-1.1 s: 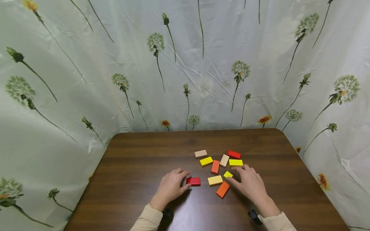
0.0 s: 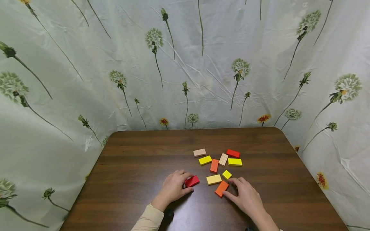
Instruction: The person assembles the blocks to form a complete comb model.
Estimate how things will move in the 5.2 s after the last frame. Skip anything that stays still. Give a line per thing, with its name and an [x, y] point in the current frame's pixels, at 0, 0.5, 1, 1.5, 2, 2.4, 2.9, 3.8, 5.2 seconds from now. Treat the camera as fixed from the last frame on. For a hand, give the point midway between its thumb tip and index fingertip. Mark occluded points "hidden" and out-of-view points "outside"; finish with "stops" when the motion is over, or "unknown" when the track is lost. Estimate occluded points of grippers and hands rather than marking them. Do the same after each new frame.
red rectangular block: [192, 182] [194, 184] [194, 184] [194, 183] [178, 163] [167, 151] [168, 152] stops
left hand: [192, 184] [193, 187] [194, 185] [193, 185] [175, 164] [165, 153] stops

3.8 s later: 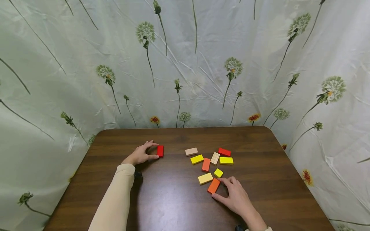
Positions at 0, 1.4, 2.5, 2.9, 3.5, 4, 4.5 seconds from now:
orange rectangular block: [214, 186] [218, 185] [191, 171] [183, 170] [174, 172] [170, 168] [165, 168]
right hand: [214, 189] [218, 190] [193, 175] [184, 174] [175, 174] [170, 171] [165, 170]

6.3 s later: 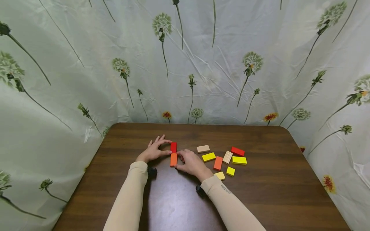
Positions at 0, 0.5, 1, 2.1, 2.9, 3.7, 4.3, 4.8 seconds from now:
right hand: [174, 161] [173, 161] [173, 161] [172, 160] [172, 161] [172, 161] [179, 161] [198, 154]

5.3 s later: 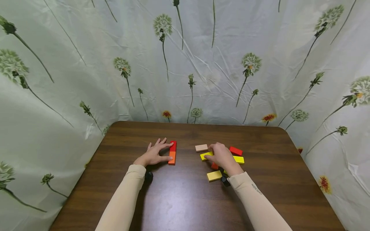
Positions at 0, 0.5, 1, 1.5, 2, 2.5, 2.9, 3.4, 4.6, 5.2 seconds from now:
yellow rectangular block: [206, 156] [207, 155] [205, 156] [204, 157] [203, 159] [197, 161] [197, 161] [196, 162] [176, 170] [172, 170]
right hand: [205, 155] [206, 158] [204, 159] [203, 159] [202, 160] [196, 163] [197, 165] [196, 165] [178, 174] [173, 173]

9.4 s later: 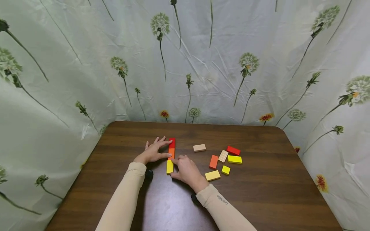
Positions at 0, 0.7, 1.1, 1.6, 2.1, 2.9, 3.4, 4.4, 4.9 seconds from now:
right hand: [169, 168] [169, 168] [169, 168] [170, 168] [193, 162] [231, 170] [228, 174] stops

